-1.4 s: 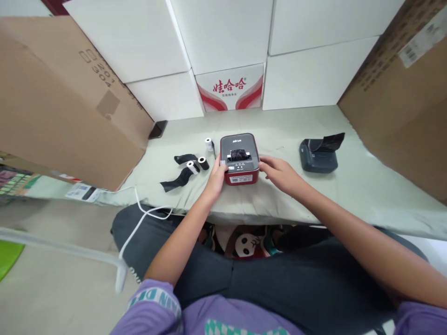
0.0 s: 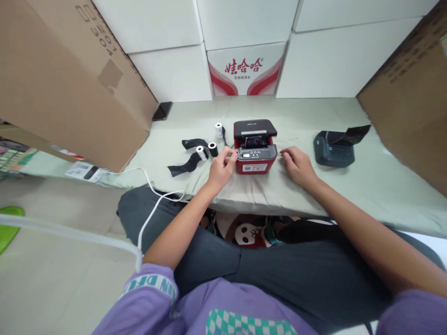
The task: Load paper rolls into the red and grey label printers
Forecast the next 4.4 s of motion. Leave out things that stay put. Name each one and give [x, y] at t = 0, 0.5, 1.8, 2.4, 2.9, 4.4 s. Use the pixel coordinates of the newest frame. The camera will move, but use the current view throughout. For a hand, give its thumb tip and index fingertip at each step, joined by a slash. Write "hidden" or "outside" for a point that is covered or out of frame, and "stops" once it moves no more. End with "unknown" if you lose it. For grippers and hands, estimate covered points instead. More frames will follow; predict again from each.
black paper roll: [254, 142] [254, 142] [255, 134] [234, 117] [183, 112] [196, 127]
black paper roll with white end: [213, 150] [213, 150] [213, 150] [213, 150] [213, 150] [263, 134]
left hand: [237, 153]/[238, 155] [236, 154]/[240, 153] [250, 138]/[254, 142] [234, 122]/[231, 104] [188, 112]/[182, 115] [264, 138]/[265, 131]
right hand: [285, 154]/[279, 156] [286, 148]/[282, 153] [280, 151]/[277, 156] [280, 152]/[276, 156] [279, 152]/[276, 156] [259, 133]/[256, 129]

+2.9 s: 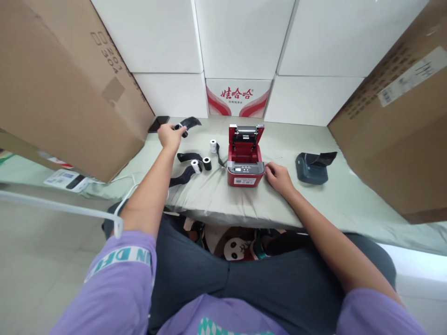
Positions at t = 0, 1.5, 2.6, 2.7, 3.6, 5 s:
black paper roll: [181, 129] [191, 144] stops
black paper roll with white end: [207, 164] [253, 154] [245, 155] [244, 155] [244, 160] hidden
left hand: [185, 128]/[179, 131] [253, 157]/[254, 151] [225, 154]/[235, 152] [222, 154]/[232, 152] [244, 178]/[249, 176] [247, 181]/[236, 151]
right hand: [266, 169]/[264, 173] [249, 153]/[247, 149] [253, 154]/[245, 150] [253, 155]/[245, 151] [257, 133]/[257, 128] [257, 178]/[255, 154]

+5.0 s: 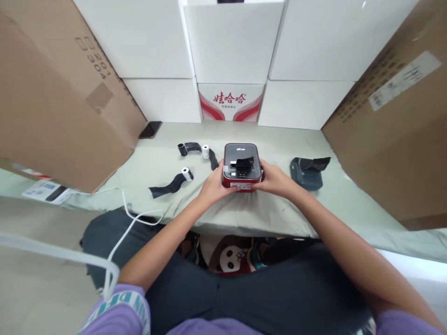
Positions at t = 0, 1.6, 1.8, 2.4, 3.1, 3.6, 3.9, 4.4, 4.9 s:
red label printer: [242, 167] [287, 137] stops
grey label printer: [306, 174] [292, 172] [258, 171] [244, 179] [242, 182] [241, 184] [239, 184] [235, 184] [237, 180]
left hand: [241, 189]/[229, 158] [229, 196]/[237, 184] [225, 192]/[232, 181] [235, 198]/[236, 194] [235, 199]/[235, 192] [232, 195]/[234, 191] stops
right hand: [250, 186]/[248, 160] [282, 177]/[298, 166] [254, 179]/[267, 168] [237, 189]/[260, 170] [240, 194]/[257, 169] [241, 195]/[255, 169] [242, 195]/[255, 170] [252, 187]/[257, 170] [260, 162]/[255, 157]

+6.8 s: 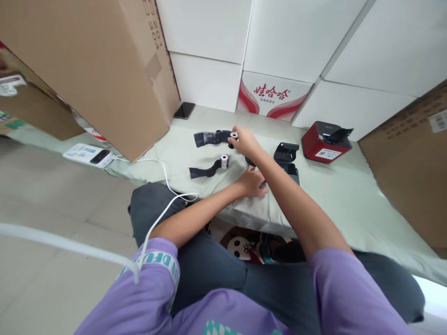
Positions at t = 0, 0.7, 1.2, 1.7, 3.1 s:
grey label printer: [288, 166] [288, 166] [288, 166] [288, 166] [288, 178]
white roll with black tail: [224, 162] [235, 159] [308, 159] [284, 163] hidden
black paper roll with white end: [233, 140] [231, 149] stops
left hand: [265, 189]/[268, 183] [265, 188]/[267, 181] [264, 189]/[267, 186] [263, 189]/[267, 186] [264, 183]/[275, 168]
right hand: [230, 140]/[231, 135] [234, 161]/[229, 156] [304, 161]/[301, 149] [285, 165]/[277, 157] [287, 167]/[287, 157]

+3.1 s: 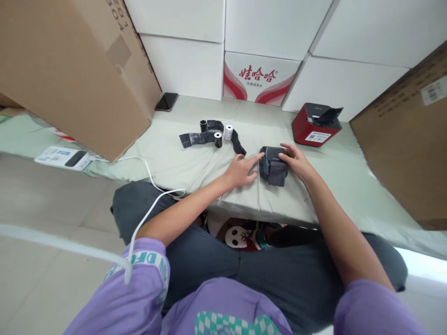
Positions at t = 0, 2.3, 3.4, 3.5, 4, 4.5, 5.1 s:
grey label printer: [273, 165] [332, 165] [331, 168] [331, 168] [329, 168] [324, 165] [324, 164]
left hand: [254, 172]/[264, 156] [253, 174]/[262, 163] [295, 166]/[306, 159] [295, 164]/[305, 160] [294, 164]/[306, 159] [294, 164]/[307, 158] [295, 165]/[305, 164]
right hand: [277, 154]/[277, 144] [317, 175]/[334, 153] [333, 167]/[330, 162] [333, 169]/[328, 162] [337, 165]/[332, 162] [336, 149]/[336, 139] [318, 162]/[318, 157]

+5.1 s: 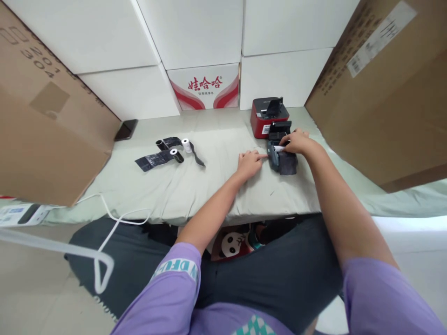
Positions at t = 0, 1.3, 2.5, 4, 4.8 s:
grey label printer: [281, 154] [281, 154] [248, 163] [238, 167] [239, 168]
white roll with black tail: [280, 148] [203, 138] stops
black paper roll with white end: [177, 155] [177, 155] [177, 155] [232, 154] hidden
left hand: [258, 160]/[269, 157] [261, 160]/[267, 156] [225, 137]/[225, 128] [236, 153]/[233, 150] [225, 150]/[228, 148]
right hand: [280, 151]/[279, 146] [218, 135]/[220, 126] [255, 156]/[254, 160] [253, 145]/[250, 150] [242, 146]/[236, 146]

